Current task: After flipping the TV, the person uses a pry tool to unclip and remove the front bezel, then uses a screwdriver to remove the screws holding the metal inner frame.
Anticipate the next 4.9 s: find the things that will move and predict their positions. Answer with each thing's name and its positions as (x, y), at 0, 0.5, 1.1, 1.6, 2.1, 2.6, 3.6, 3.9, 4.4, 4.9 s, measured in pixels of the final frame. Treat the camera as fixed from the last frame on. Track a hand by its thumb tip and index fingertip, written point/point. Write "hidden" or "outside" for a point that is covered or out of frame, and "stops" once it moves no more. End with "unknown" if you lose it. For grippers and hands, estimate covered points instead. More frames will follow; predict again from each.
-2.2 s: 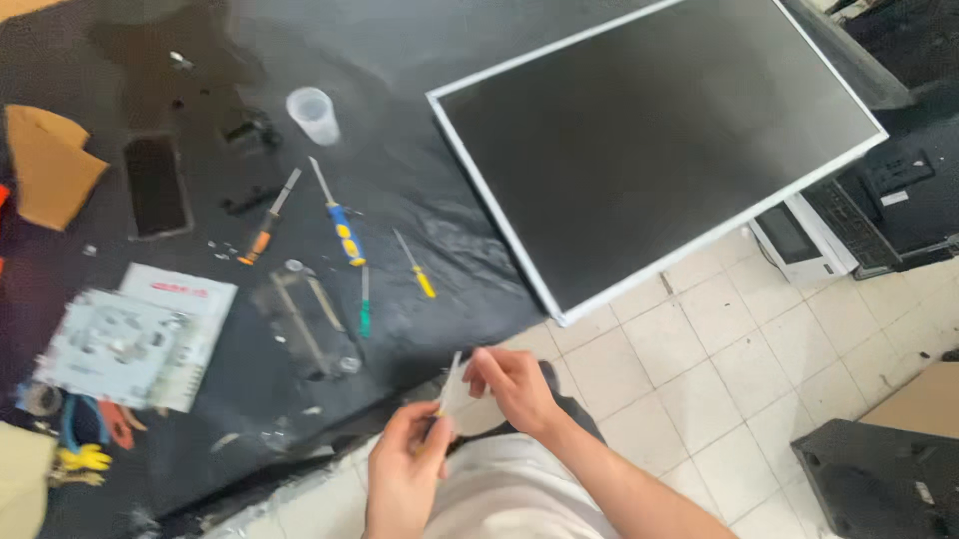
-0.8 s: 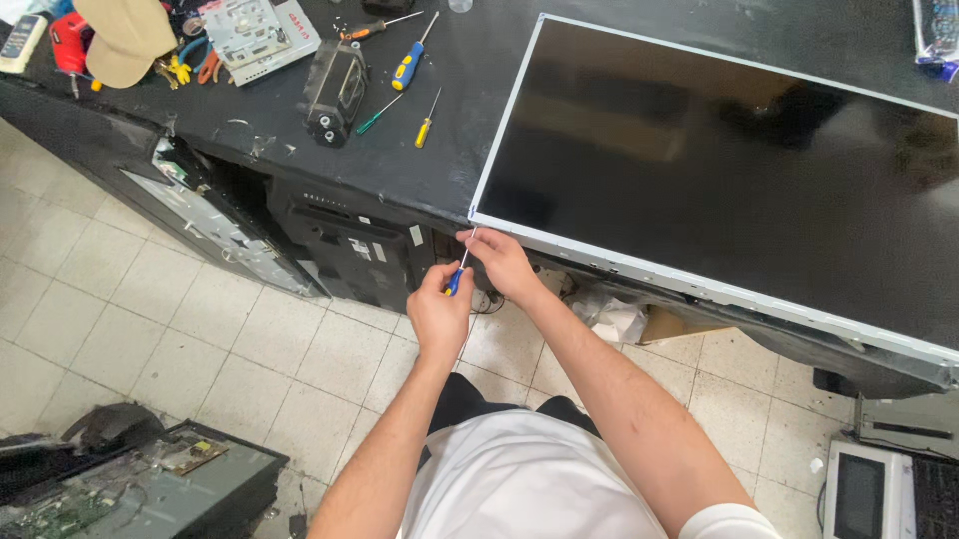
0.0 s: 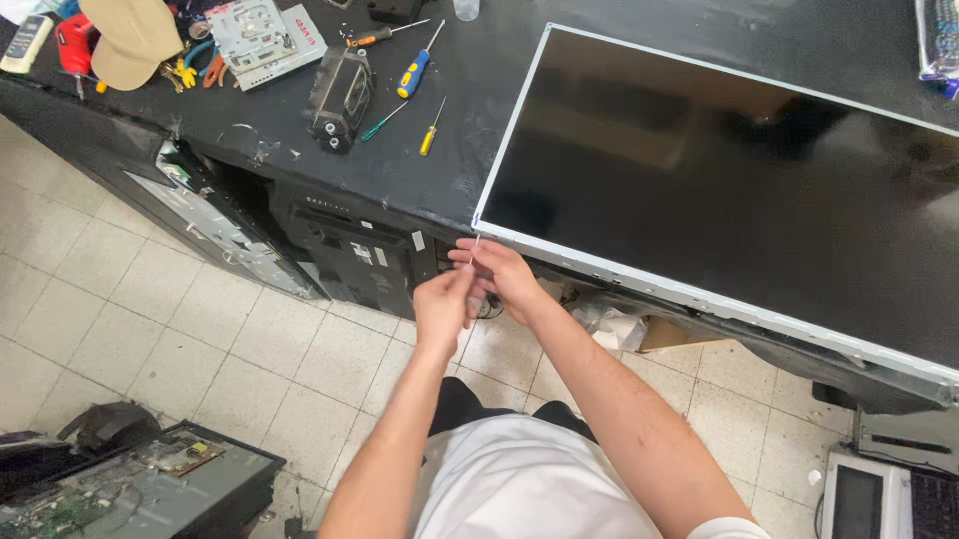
blue and yellow screwdriver: (469, 269) (462, 290) (462, 281) (458, 297) (459, 293) stops
left hand: (467, 268)/(471, 272) (469, 258)/(469, 279) (476, 275)/(465, 287) (455, 276)/(470, 301) (456, 268)/(474, 292) stops

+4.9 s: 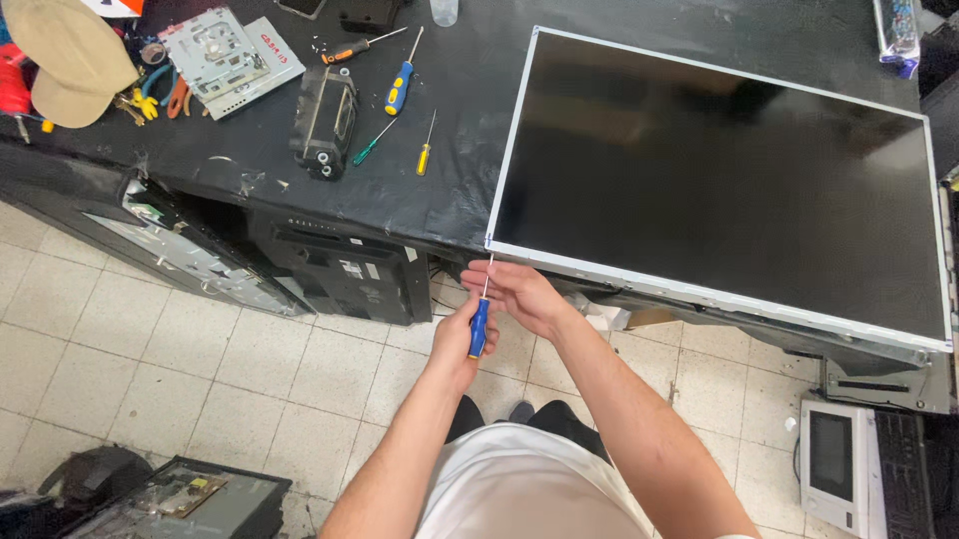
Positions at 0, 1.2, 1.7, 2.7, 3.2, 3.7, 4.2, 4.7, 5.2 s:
left hand: (479, 289)/(492, 309) (482, 294)/(485, 312) (483, 290)/(485, 307) (488, 292)/(482, 303) (495, 301)/(475, 306) (486, 285)/(489, 306) (492, 297)/(486, 306) (488, 290)/(493, 307) (480, 287)/(486, 308)

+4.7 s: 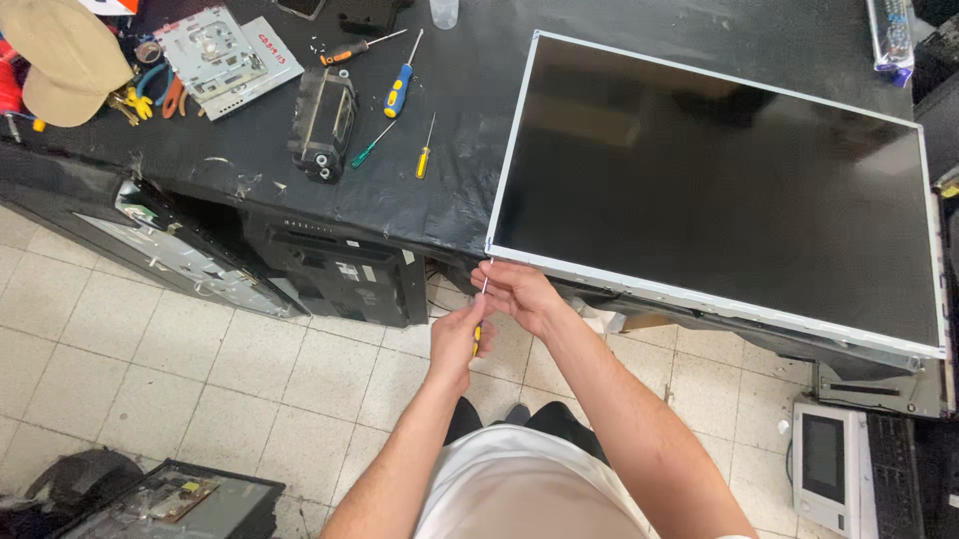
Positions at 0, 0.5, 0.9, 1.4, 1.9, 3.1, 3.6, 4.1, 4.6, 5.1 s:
blue and yellow screwdriver: (479, 313) (478, 313) (477, 313) (478, 298) (500, 304) (452, 290) (446, 276) (443, 271) (451, 289) (450, 287)
left hand: (486, 296)/(491, 313) (479, 292)/(485, 314) (474, 291)/(483, 314) (478, 296)/(479, 311) (490, 286)/(503, 295) (459, 281)/(450, 289) (461, 270)/(448, 271) (458, 271)/(442, 267) (462, 282)/(448, 287) (463, 277)/(449, 281)

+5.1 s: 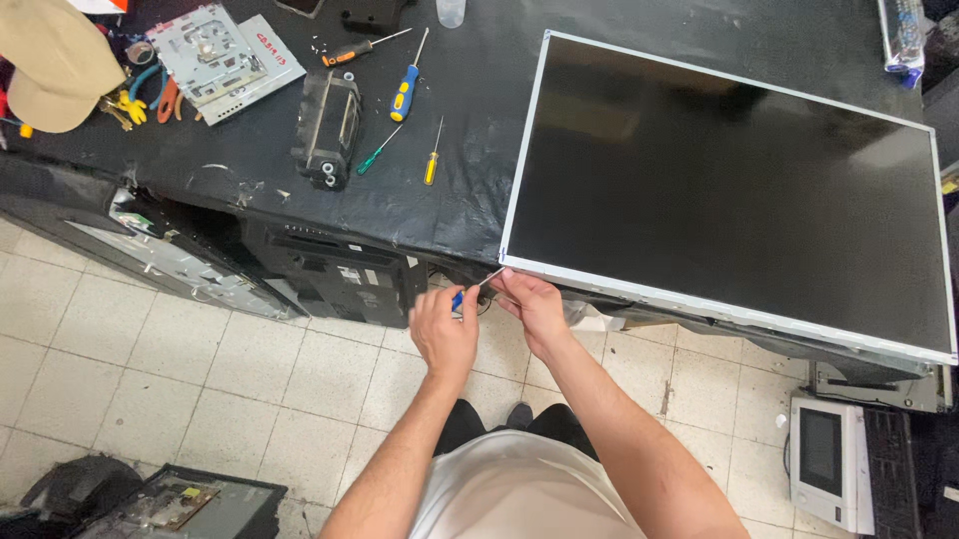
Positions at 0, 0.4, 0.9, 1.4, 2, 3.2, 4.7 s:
blue and yellow screwdriver: (463, 296) (444, 267) (461, 199) (450, 203) stops
small yellow screwdriver: (433, 157) (433, 157) (433, 157) (442, 257) (466, 288) (463, 270) (425, 182)
left hand: (477, 287)/(462, 291) (452, 258)/(436, 258) (463, 177)/(441, 180) (443, 262)/(443, 248) (453, 299)/(459, 287) (444, 277)/(451, 265) (434, 209)/(428, 192)
right hand: (503, 272)/(498, 274) (505, 272)/(497, 269) (507, 274)/(501, 269) (517, 273)/(499, 268) (511, 272)/(501, 269) (509, 272)/(501, 268) (538, 320)/(532, 334)

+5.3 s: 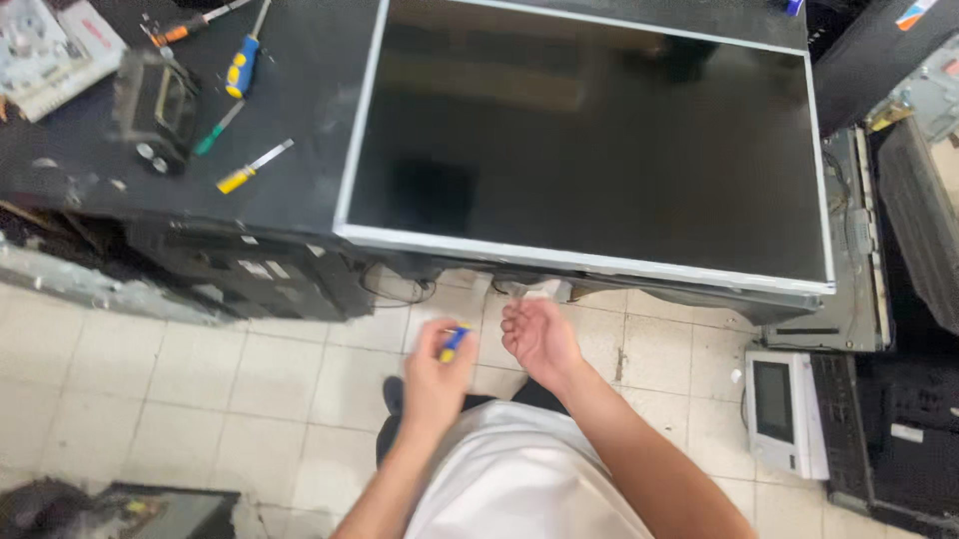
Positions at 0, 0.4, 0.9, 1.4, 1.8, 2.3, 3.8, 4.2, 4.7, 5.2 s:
blue and yellow screwdriver: (453, 341) (572, 326) (577, 324) (586, 312) (590, 319) (586, 305) (590, 337) (584, 332) stops
left hand: (468, 334)/(454, 323) (575, 326)/(562, 322) (579, 318)/(561, 313) (570, 321)/(571, 312) (582, 321)/(573, 314) (571, 318)/(572, 316) (586, 298)/(588, 311) (564, 304)/(587, 321) (581, 316)/(573, 331) (580, 311)/(571, 326)
right hand: (528, 296)/(514, 301) (577, 283)/(568, 276) (578, 282)/(564, 273) (582, 283)/(566, 275) (582, 282)/(567, 275) (582, 280)/(565, 274) (571, 288)/(564, 289) (573, 288)/(571, 294) (576, 286)/(578, 294) (573, 281)/(566, 276)

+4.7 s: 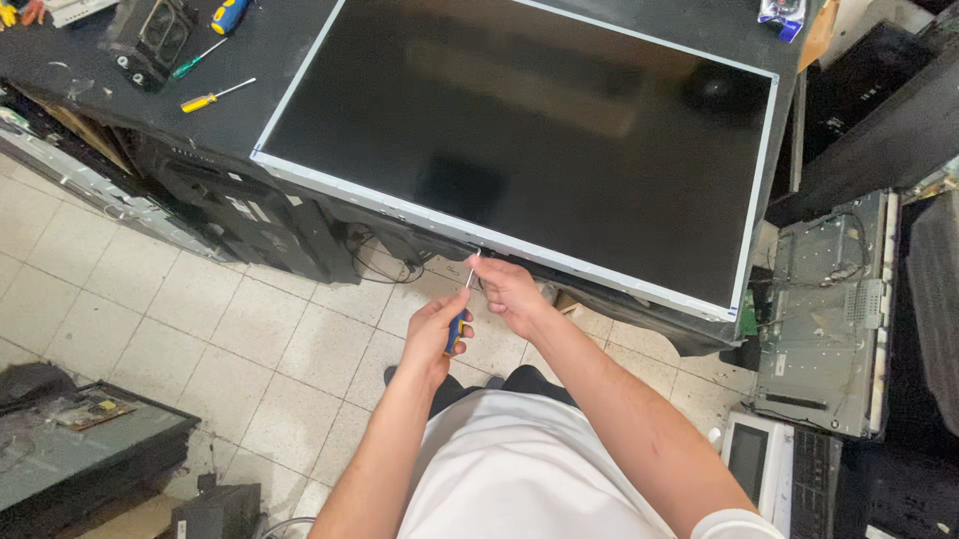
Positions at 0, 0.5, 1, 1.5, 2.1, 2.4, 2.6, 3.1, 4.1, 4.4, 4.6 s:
blue and yellow screwdriver: (460, 311) (457, 307) (452, 304) (453, 302) (453, 303) (451, 305) (451, 308) (525, 339) (676, 367) (690, 365) (690, 361)
left hand: (470, 289)/(466, 306) (470, 285)/(465, 301) (463, 287)/(459, 299) (465, 286)/(461, 296) (466, 288)/(461, 296) (464, 292)/(459, 298) (461, 298)/(455, 303) (532, 347)/(521, 344) (686, 366)/(675, 360) (697, 370)/(685, 362) (695, 368)/(687, 362)
right hand: (467, 258)/(473, 268) (467, 253)/(469, 250) (467, 252)/(470, 249) (463, 252)/(468, 247) (464, 253)/(468, 246) (471, 245)/(469, 248) (479, 245)/(472, 247) (574, 319)/(565, 319) (700, 320)/(691, 316) stops

